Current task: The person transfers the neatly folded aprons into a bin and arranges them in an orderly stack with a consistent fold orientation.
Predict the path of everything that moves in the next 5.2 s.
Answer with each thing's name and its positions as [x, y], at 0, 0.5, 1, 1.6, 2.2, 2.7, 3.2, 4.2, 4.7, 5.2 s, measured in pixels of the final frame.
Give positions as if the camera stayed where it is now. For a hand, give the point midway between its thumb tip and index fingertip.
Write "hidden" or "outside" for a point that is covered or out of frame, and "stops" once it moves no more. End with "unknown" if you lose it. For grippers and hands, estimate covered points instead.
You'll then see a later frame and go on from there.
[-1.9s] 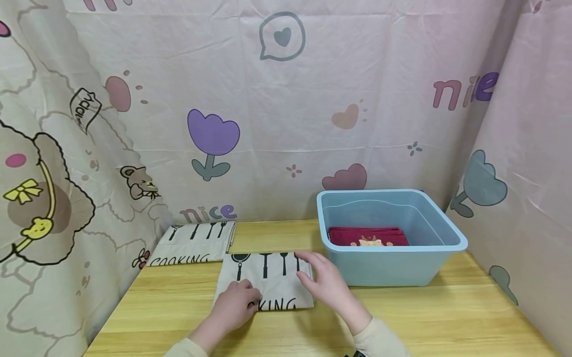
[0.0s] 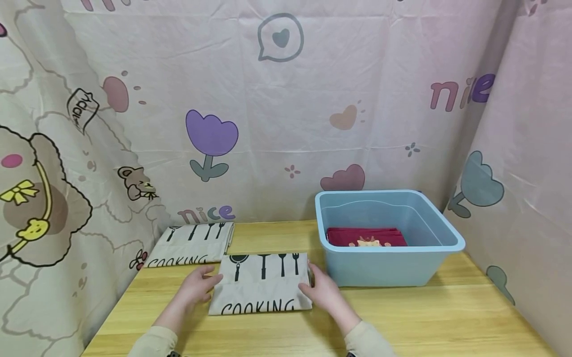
folded white apron with utensil print: [263, 283] [263, 283] [263, 282] [262, 282] [259, 282] [248, 272] [241, 265] [243, 244] [263, 230] [290, 220]
left hand: [210, 274] [210, 276] [212, 276] [212, 276] [207, 277] [193, 268] [187, 261] [185, 237] [200, 222] [227, 212]
right hand: [299, 276] [300, 276] [302, 276] [302, 276] [300, 273] [293, 262] [288, 254] [294, 230] [314, 216] [343, 209]

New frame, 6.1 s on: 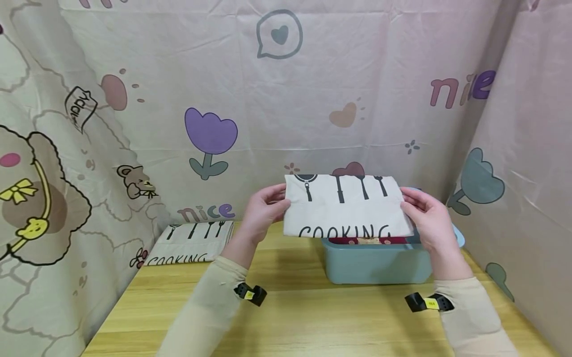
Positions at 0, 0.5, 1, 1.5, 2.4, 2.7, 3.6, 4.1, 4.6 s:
folded white apron with utensil print: [345, 206] [364, 207] [377, 210] [381, 213] [367, 237] stops
left hand: [284, 194] [305, 195] [320, 197] [325, 200] [306, 211] [302, 215] [272, 231] [252, 241] [224, 245]
right hand: [400, 196] [417, 197] [428, 199] [430, 202] [407, 208] [397, 207] [361, 209] [342, 219] [324, 228]

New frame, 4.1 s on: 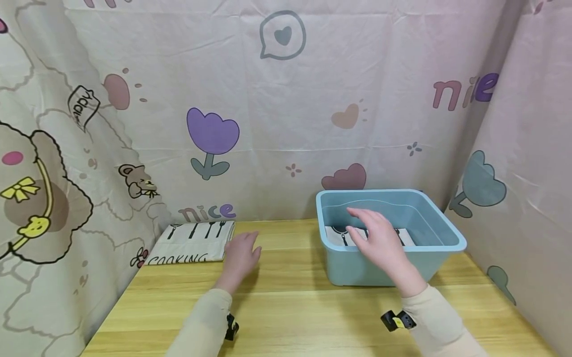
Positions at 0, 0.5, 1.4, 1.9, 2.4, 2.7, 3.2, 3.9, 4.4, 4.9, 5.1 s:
folded white apron with utensil print: [193, 243] [193, 243] [192, 243] [192, 243] [197, 250] [202, 256] [218, 264] [235, 271] [246, 276] stops
left hand: [252, 242] [225, 245] [209, 259] [207, 261] [214, 271] [221, 278] [237, 288] [259, 299] [270, 305] [255, 286] [242, 276]
right hand: [344, 221] [326, 229] [295, 240] [276, 246] [266, 255] [270, 258] [274, 262] [281, 266] [286, 267] stops

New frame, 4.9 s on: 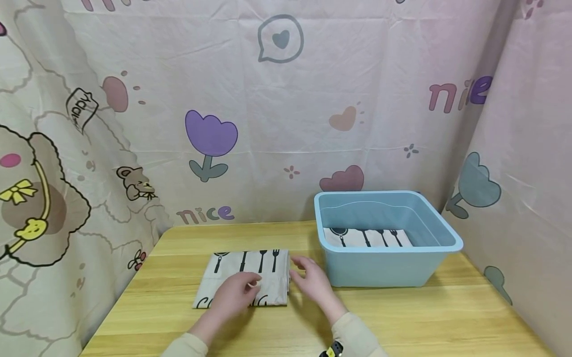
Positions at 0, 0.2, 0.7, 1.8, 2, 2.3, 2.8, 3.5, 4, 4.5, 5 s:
folded white apron with utensil print: [245, 277] [245, 277] [245, 277] [244, 278] [245, 278] [246, 278] [246, 279] [246, 278] [244, 274] [239, 262] [233, 251]
left hand: [253, 287] [240, 278] [213, 270] [192, 266] [193, 267] [195, 268] [199, 271] [201, 271] [199, 268] [191, 256] [185, 243]
right hand: [285, 268] [286, 268] [285, 267] [286, 267] [286, 268] [285, 268] [284, 268] [281, 270] [282, 267] [279, 255] [276, 243]

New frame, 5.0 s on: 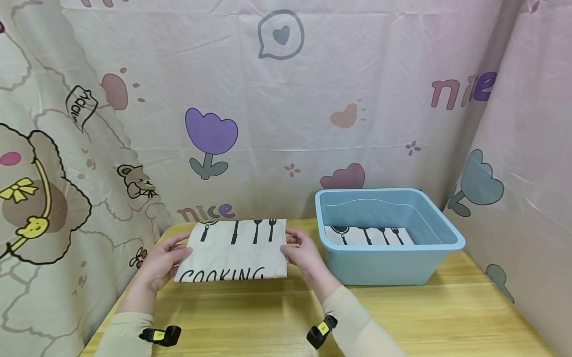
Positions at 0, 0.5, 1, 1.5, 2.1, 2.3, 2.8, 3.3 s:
folded white apron with utensil print: [234, 249] [234, 239] [246, 229] [266, 221] [297, 214] [308, 213] [338, 208] hidden
left hand: [186, 241] [183, 231] [192, 219] [210, 212] [238, 204] [250, 203] [281, 199] unknown
right hand: [276, 241] [278, 229] [291, 217] [314, 210] [345, 205] [356, 204] [385, 199] unknown

